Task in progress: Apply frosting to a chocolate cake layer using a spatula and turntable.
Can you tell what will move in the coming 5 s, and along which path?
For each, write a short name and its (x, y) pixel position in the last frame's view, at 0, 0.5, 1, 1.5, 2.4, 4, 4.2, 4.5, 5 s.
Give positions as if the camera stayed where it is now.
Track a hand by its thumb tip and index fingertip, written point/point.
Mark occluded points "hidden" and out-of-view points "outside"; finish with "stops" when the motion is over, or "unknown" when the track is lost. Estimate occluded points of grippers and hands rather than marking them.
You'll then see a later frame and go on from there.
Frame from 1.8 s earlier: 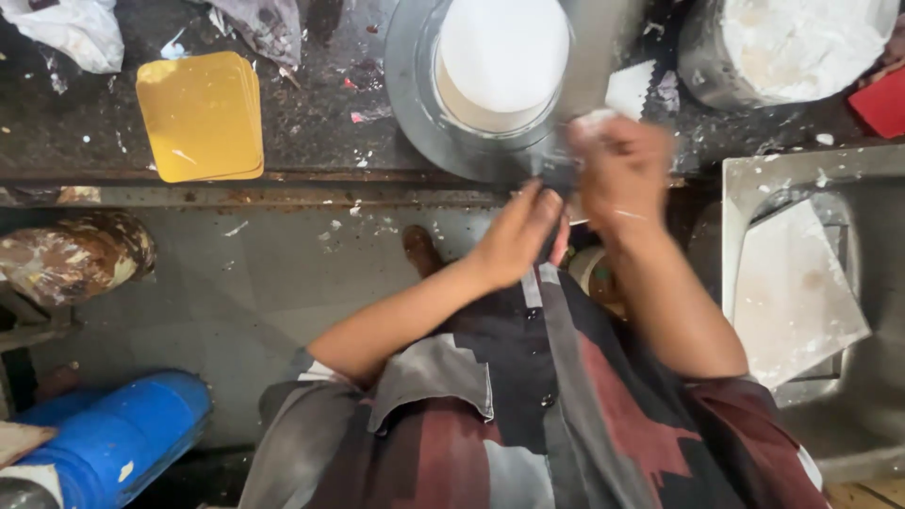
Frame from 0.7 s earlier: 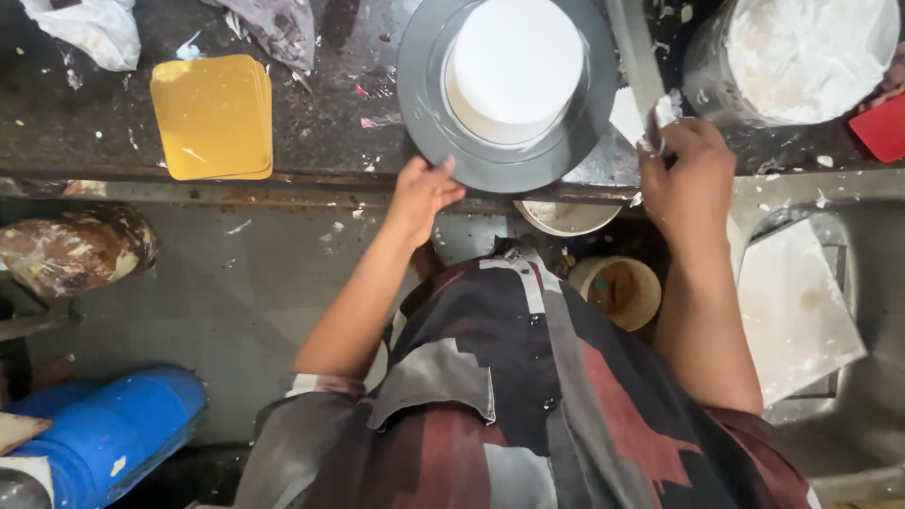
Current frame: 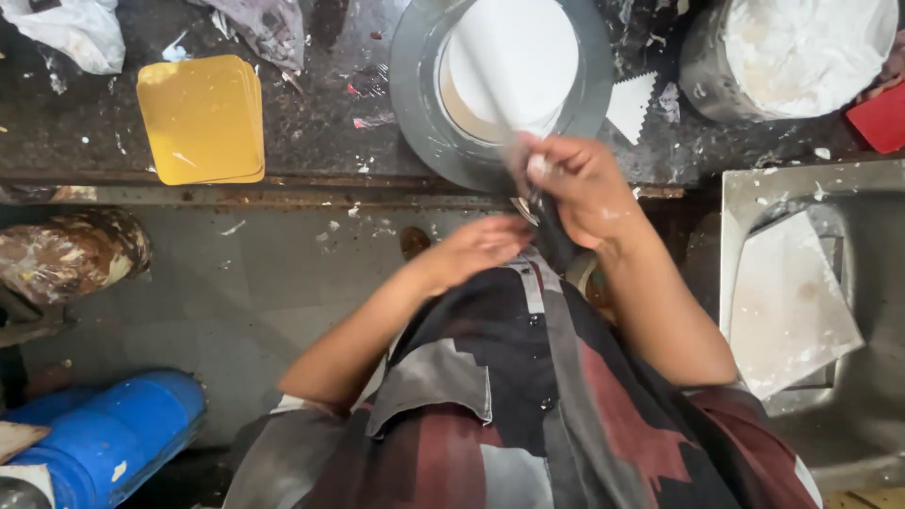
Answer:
long metal spatula with black handle: (516, 141) (688, 124) (746, 86) (684, 109) (658, 26) (609, 113) (599, 114) (598, 128) (588, 121)
left hand: (507, 240)/(517, 220) (585, 228)/(576, 213) (558, 60)/(574, 18) outside outside unknown
right hand: (524, 171)/(512, 151) (846, 124)/(843, 109) (788, 125)/(730, 72) (681, 140)/(651, 128) (670, 93)/(666, 71) (619, 163)/(624, 151) (610, 175)/(613, 157) (600, 184)/(607, 167) (604, 178)/(606, 163)

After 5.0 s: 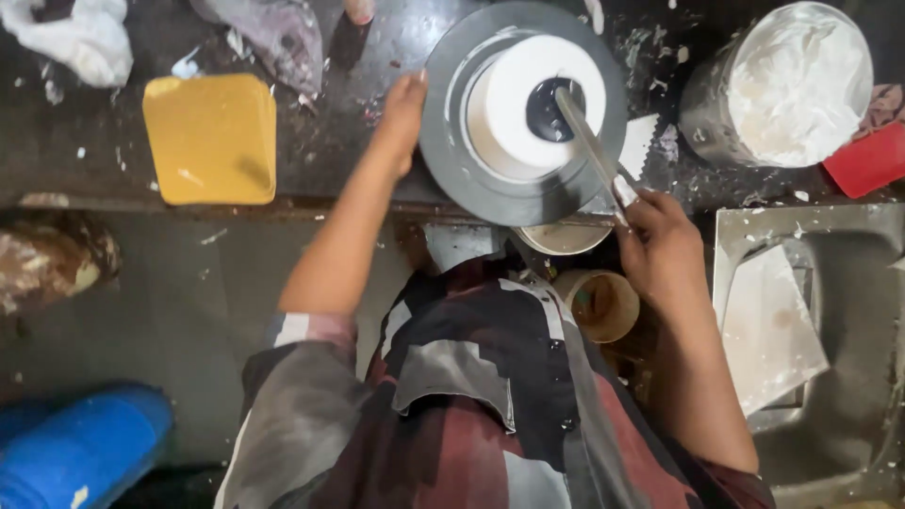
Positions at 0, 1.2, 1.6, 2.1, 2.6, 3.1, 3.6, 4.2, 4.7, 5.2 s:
long metal spatula with black handle: (608, 170) (606, 186) (599, 192) (601, 193) (621, 170) (623, 177) (646, 183) (618, 189) (613, 187) (608, 187)
left hand: (424, 81)/(437, 84) (461, 238)/(467, 220) (458, 245)/(464, 227) (460, 243)/(465, 222) (421, 175)/(415, 161) (424, 105)/(403, 93) (452, 168)/(457, 172) (486, 243)/(467, 211) (487, 243)/(472, 212) (482, 237)/(466, 211)
right hand: (622, 224)/(624, 210) (620, 223)/(622, 204) (617, 228)/(617, 209) (617, 230)/(617, 213) (632, 207)/(632, 189) (633, 215)/(634, 199) (649, 217)/(649, 200) (624, 221)/(629, 208) (619, 221)/(621, 203) (614, 224)/(615, 205)

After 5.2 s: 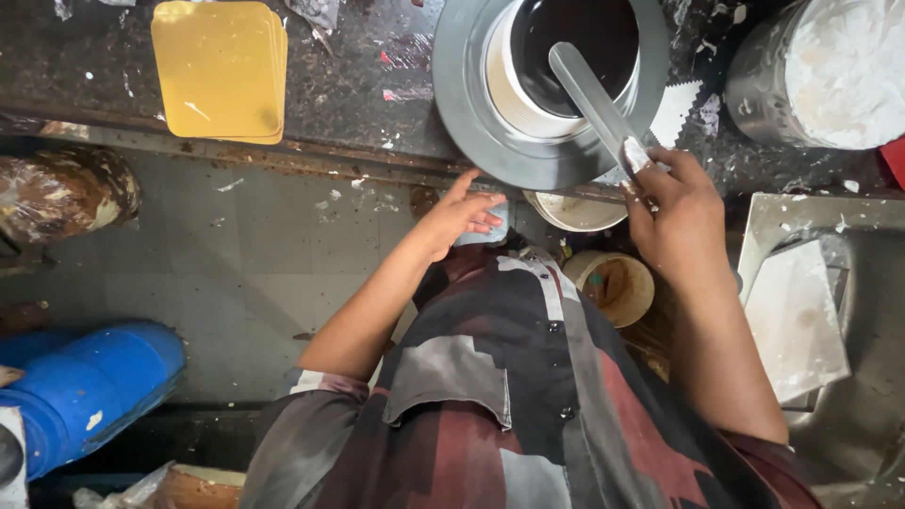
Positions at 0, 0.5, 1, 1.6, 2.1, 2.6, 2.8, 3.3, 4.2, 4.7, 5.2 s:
long metal spatula with black handle: (629, 147) (601, 143) outside (663, 47) (609, 65) stops
round gray cake turntable: (549, 82) (547, 76) (550, 68) (500, 92) (485, 92) (485, 92) (485, 92) (485, 92) (490, 88) (491, 81) (485, 91)
round white frosted cake: (566, 59) (567, 51) (566, 58) (510, 81) (492, 79) (492, 79) (492, 79) (492, 79) (501, 75) (496, 68) (491, 74)
left hand: (491, 198)/(478, 172) (466, 168)/(468, 142) (458, 132)/(464, 116) (409, 147)/(412, 131) (374, 152)/(372, 149) (195, 113)/(190, 97) (120, 85)/(124, 73) (97, 50)/(110, 42) (391, 82)/(399, 77) (373, 104)/(364, 93) (385, 134)/(380, 133)
right hand: (633, 191)/(636, 169) (631, 188)/(624, 158) outside (666, 53)/(650, 45) (676, 35)/outside (152, 14)/(152, 3) outside outside (640, 188)/(635, 174) (671, 120)/(673, 112) (633, 107)/(640, 96)

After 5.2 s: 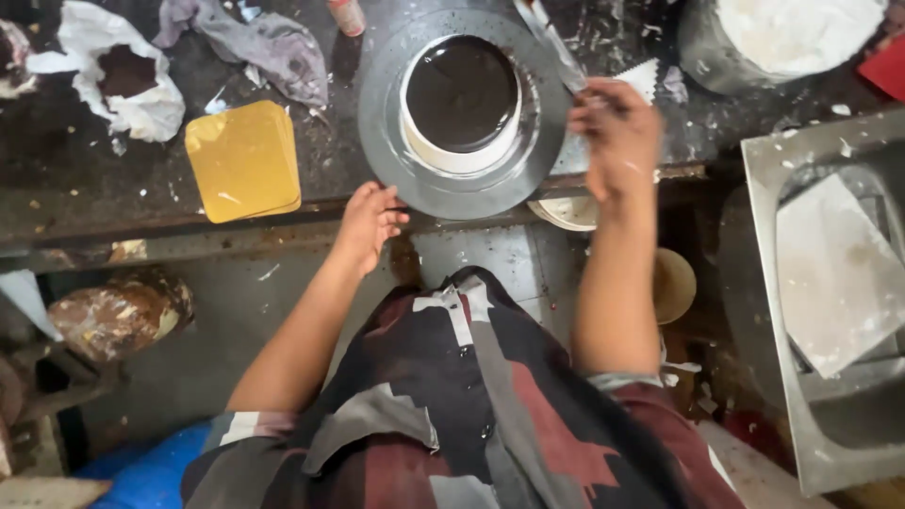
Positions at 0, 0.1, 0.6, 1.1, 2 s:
left hand: (385, 178)/(381, 179) (387, 181)/(382, 177) (388, 191)/(382, 181) (398, 196)/(393, 186) (381, 198)/(377, 186)
right hand: (595, 90)/(599, 79) (599, 86)/(608, 70) (621, 88)/(621, 78) (588, 108)/(584, 97) (610, 122)/(615, 100)

